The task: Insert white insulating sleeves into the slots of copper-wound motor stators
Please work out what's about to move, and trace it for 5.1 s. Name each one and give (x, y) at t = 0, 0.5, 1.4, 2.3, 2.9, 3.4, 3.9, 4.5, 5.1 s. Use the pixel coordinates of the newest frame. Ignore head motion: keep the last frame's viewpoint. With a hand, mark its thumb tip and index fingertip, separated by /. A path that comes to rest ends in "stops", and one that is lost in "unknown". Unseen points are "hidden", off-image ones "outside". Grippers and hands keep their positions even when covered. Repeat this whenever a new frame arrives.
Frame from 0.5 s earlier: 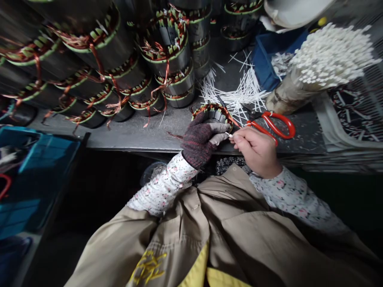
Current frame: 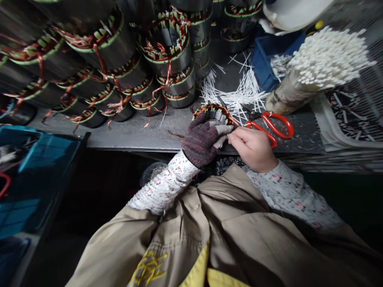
copper-wound motor stator: (212, 123) (213, 121) (221, 121) (221, 121) (218, 121) (218, 123) (221, 118) (217, 120) (215, 121)
thin white sleeve: (228, 136) (242, 138) hidden hidden hidden hidden hidden hidden hidden
thin white sleeve: hidden hidden hidden (358, 92) (239, 141) (241, 148) (243, 143) (232, 145) (236, 145)
left hand: (228, 135)/(232, 128) (227, 137)/(226, 111) (211, 134)/(212, 134) (228, 137)/(224, 134) (226, 139)/(226, 114) (226, 138)/(225, 113) (227, 134)/(227, 110) (230, 132)/(222, 128) (231, 134)/(224, 129)
right hand: (233, 137)/(238, 150) (260, 131)/(263, 149) (223, 141)/(225, 140) (360, 96)/(361, 97) (259, 168)/(244, 164) (264, 167)/(250, 163) (273, 164)/(260, 157) (243, 153)/(236, 156) (245, 154)/(238, 151)

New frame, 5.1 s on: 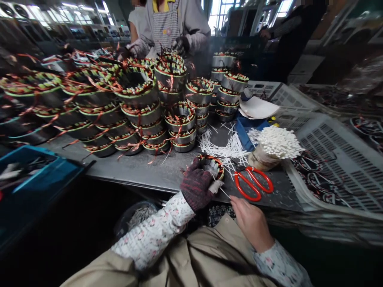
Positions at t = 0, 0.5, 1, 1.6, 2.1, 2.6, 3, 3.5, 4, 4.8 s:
copper-wound motor stator: (208, 171) (210, 172) (210, 169) (211, 170) (210, 170) (209, 169) (211, 170) (213, 174) (216, 172) (211, 170)
thin white sleeve: (226, 194) (223, 191) (220, 187) (220, 184) (221, 184) (218, 185) (227, 189) (225, 173) (221, 139) (221, 139)
left hand: (221, 182)/(216, 177) (225, 187)/(213, 178) (223, 183)/(215, 174) (219, 184)/(216, 162) (216, 179)/(219, 176) (217, 183)/(220, 178) (220, 184)/(214, 182) (214, 189)/(222, 179) (205, 179)/(207, 177) (219, 187)/(216, 182)
right hand: (233, 203)/(228, 199) (229, 202)/(233, 211) (221, 191)/(225, 199) (217, 184)/(224, 192) (226, 186)/(221, 191) (221, 186)/(226, 197) (242, 190)/(242, 205) (227, 185)/(225, 189) (217, 187)/(213, 186) (282, 165)/(286, 168)

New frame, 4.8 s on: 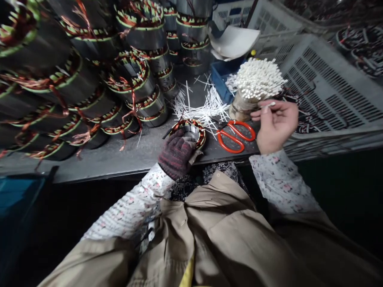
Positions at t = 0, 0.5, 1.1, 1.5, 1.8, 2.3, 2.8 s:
thin white sleeve: (265, 107) (227, 146) (212, 157) (214, 156) (211, 157) (204, 147) (201, 149)
left hand: (201, 151)/(196, 147) (203, 152)/(196, 146) (202, 151)/(195, 146) (202, 151)/(194, 147) (201, 151)/(194, 147) (198, 147)/(198, 138) (199, 149)/(201, 144)
right hand: (262, 108)/(266, 110) (225, 159)/(219, 157) (228, 171)/(226, 178) (229, 163)/(224, 168) (227, 163)/(223, 169) (207, 147)/(204, 151) (198, 147)/(206, 154)

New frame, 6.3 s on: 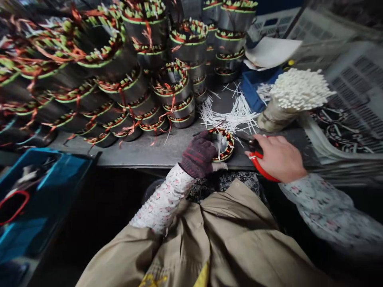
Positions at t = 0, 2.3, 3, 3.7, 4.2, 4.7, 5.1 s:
red-handled scissors: (259, 158) (262, 150) (273, 149) (260, 156) stops
pile of loose white sleeve pieces: (230, 116) (230, 116) (226, 119) (215, 121) (219, 120) (220, 121) (220, 130)
right hand: (249, 148)/(254, 136) (258, 149)/(260, 140) (274, 146)/(274, 141) (212, 91)/(210, 90) unknown

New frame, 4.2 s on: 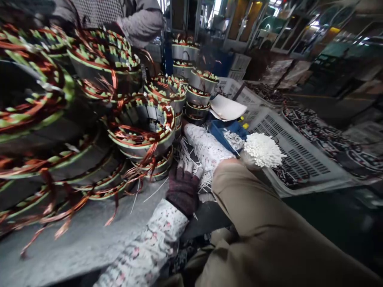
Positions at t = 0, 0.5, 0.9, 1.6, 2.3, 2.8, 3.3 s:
pile of loose white sleeve pieces: (197, 166) (199, 168) (199, 176) (203, 172) (197, 164) (197, 165) (196, 173)
left hand: (201, 198)/(200, 171) (205, 195)/(198, 172) (207, 196)/(199, 176) (203, 189)/(198, 176) (206, 195)/(193, 167) (205, 192)/(192, 167) (195, 221)/(189, 173)

